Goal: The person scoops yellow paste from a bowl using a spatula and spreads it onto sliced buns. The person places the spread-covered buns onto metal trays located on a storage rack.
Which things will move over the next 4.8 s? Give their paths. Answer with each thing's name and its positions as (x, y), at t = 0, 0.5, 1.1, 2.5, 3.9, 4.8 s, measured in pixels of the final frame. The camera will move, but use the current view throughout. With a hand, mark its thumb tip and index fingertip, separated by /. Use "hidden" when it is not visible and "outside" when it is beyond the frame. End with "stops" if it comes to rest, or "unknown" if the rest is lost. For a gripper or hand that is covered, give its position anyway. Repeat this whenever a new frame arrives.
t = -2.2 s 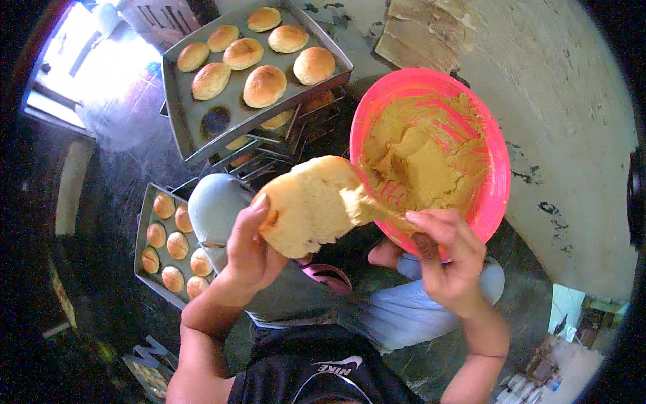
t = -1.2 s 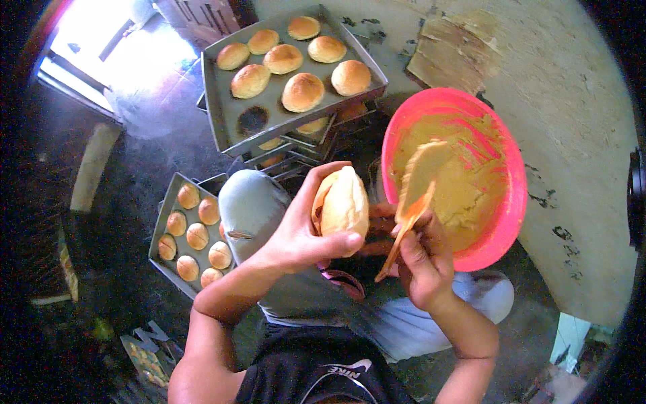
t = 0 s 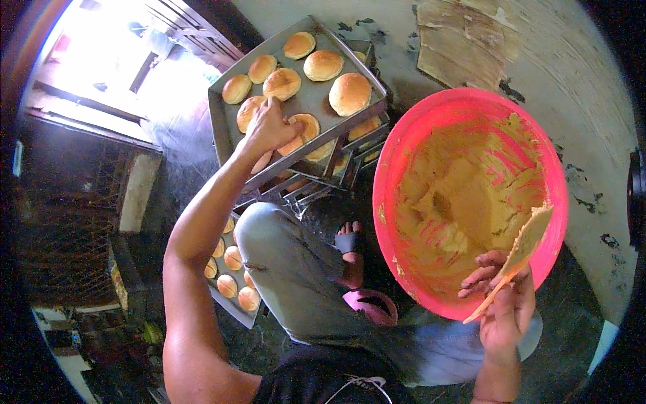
orange spatula: (513, 263) (510, 260) (489, 261) (492, 292) (442, 217) (379, 275)
sliced golden bun: (300, 133) (295, 131) (311, 143) (414, 304) (334, 240) (317, 262)
left hand: (297, 112)/(283, 110) (283, 135)/(274, 138) (297, 147)/(288, 121) (390, 250)/(426, 237) (312, 235)/(335, 221) (264, 260)/(321, 224)
right hand: (507, 286)/(498, 262) (505, 284)/(496, 267) (486, 281)/(475, 271) (498, 299)/(477, 277) (458, 245)/(453, 234) (412, 303)/(396, 288)

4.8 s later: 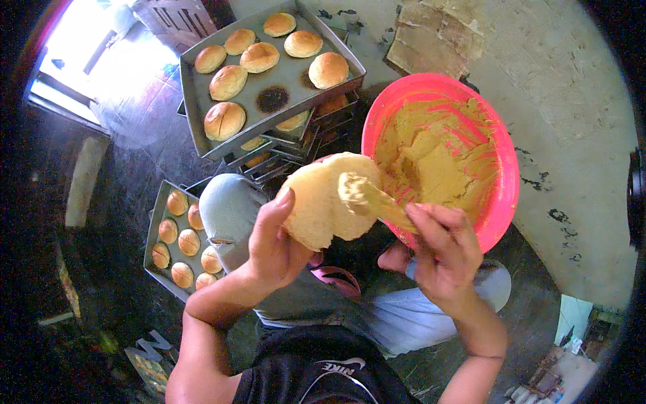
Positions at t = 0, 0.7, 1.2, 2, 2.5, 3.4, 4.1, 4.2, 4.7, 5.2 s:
orange spatula: (389, 207) (423, 203) (476, 182) (506, 195) (502, 194) (484, 185) (417, 181) (413, 187) (418, 192) (375, 215)
sliced golden bun: (328, 199) (348, 208) (272, 82) (276, 99) stops
sliced golden bun: (328, 71) (328, 71) (328, 71) (332, 76) (325, 71) (325, 70) (301, 176) (301, 175) (305, 175) (306, 196)
left hand: (283, 191)/(328, 164) (309, 193)/(340, 162) (284, 102)/(263, 71) (328, 86)/(335, 62) (307, 73)/(315, 61) (296, 37)/(314, 43) (270, 173)/(284, 159) (269, 172)/(284, 159) (259, 169)/(291, 153) (236, 183)/(294, 162)
right hand: (418, 234)/(412, 210) (419, 220)/(410, 213) (475, 198)/(461, 191) (510, 211)/(490, 199) (506, 210)/(490, 207) (484, 206)/(477, 200) (432, 200)/(426, 190) (429, 205)/(422, 194) (435, 216)/(432, 204) (425, 250)/(414, 219)

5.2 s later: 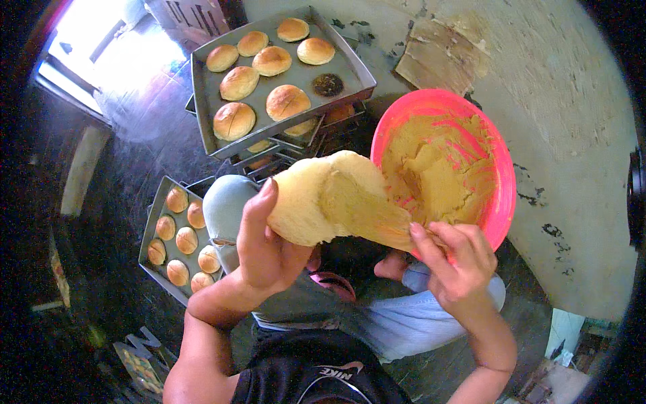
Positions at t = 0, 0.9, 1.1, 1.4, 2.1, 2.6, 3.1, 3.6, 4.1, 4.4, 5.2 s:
orange spatula: (386, 220) (475, 190) (479, 186) (493, 191) (496, 191) (436, 204) (417, 218) (425, 203) (390, 222) (449, 214) (480, 187)
sliced golden bun: (325, 197) (333, 97) (333, 67) (333, 76) stops
sliced golden bun: (316, 52) (316, 52) (316, 52) (320, 55) (308, 46) (301, 195) (313, 197) (308, 191) (344, 202) (331, 198) (316, 35)
left hand: (259, 179)/(314, 164) (346, 113)/(330, 78) (344, 73)/(325, 57) (325, 57)/(323, 47) (295, 33)/(294, 34) (286, 156)/(302, 165) (288, 173)/(305, 177) (270, 176)/(295, 169) (293, 185)/(338, 168) (265, 177)/(320, 164) (329, 48)/(298, 29)
right hand: (430, 256)/(422, 225) (471, 206)/(459, 200) (481, 200)/(470, 195) (491, 202)/(480, 204) (497, 201)/(487, 197) (455, 218)/(456, 211) (443, 230)/(434, 221) (437, 221)/(432, 226) (422, 252)/(410, 224) (455, 235)/(452, 222) (482, 201)/(476, 200)

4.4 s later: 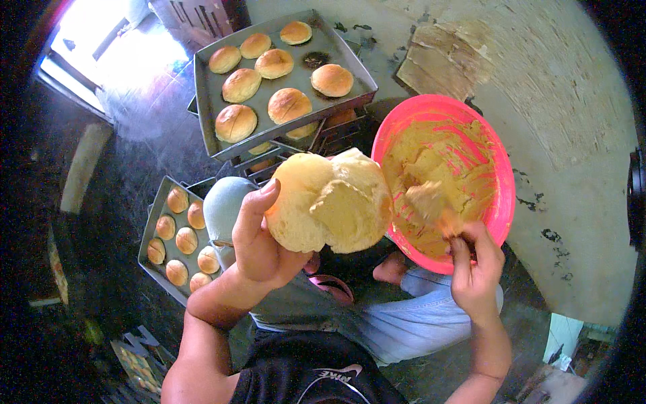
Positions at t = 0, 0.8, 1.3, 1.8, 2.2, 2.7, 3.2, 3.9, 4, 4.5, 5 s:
orange spatula: (444, 218) (476, 191) (495, 198) (488, 189) (441, 206) (410, 221) (416, 213) (432, 212) (415, 211) (450, 192) (470, 197)
sliced golden bun: (328, 202) (315, 40) (319, 53) stops
sliced golden bun: (274, 64) (274, 64) (281, 64) (260, 60) (289, 98) (301, 186) (318, 192) (318, 207) (337, 214) (295, 91) (277, 68)
left hand: (264, 182)/(318, 169) (328, 52)/(298, 33) (277, 73)/(274, 60) (257, 61)/(251, 61) (259, 69)/(273, 72) (267, 180)/(282, 174) (273, 188)/(303, 173) (246, 186)/(302, 164) (282, 190)/(327, 168) (315, 112)/(290, 75) (238, 93)/(237, 77)
right hand: (450, 239)/(447, 226) (478, 204)/(472, 204) (491, 213)/(486, 209) (491, 204)/(484, 203) (464, 223)/(463, 213) (436, 233)/(432, 229) (430, 235)/(427, 227) (434, 237)/(431, 232) (420, 227)/(410, 221) (448, 210)/(439, 209) (468, 214)/(463, 210)

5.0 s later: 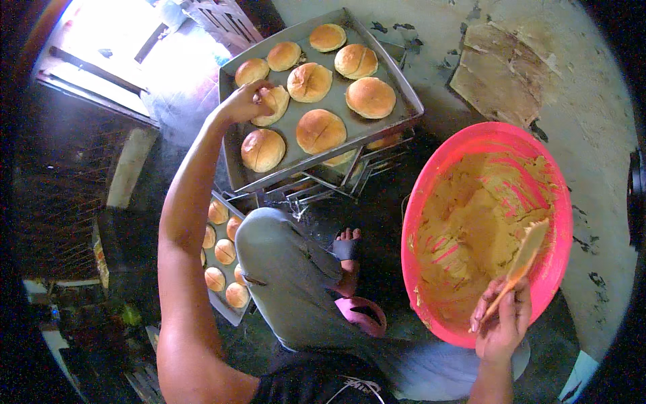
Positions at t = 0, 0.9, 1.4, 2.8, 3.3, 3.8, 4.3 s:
orange spatula: (518, 271) (498, 275) (459, 285) (445, 270) (424, 305) (409, 340) (435, 282)
sliced golden bun: (271, 105) (252, 104) (235, 91) (305, 246) (332, 269) (310, 284) (354, 276)
left hand: (271, 108)/(270, 89) (249, 100)/(249, 105) (224, 97)/(226, 90) (262, 251)/(292, 219) (265, 293)/(310, 245) (243, 287)/(311, 250) (353, 333)/(355, 230)
right hand: (510, 292)/(506, 286) (514, 293)/(516, 286) (483, 300)/(479, 295) (466, 285)/(460, 279) (432, 329)/(432, 315) (449, 353)/(442, 340) (428, 305)/(426, 277)

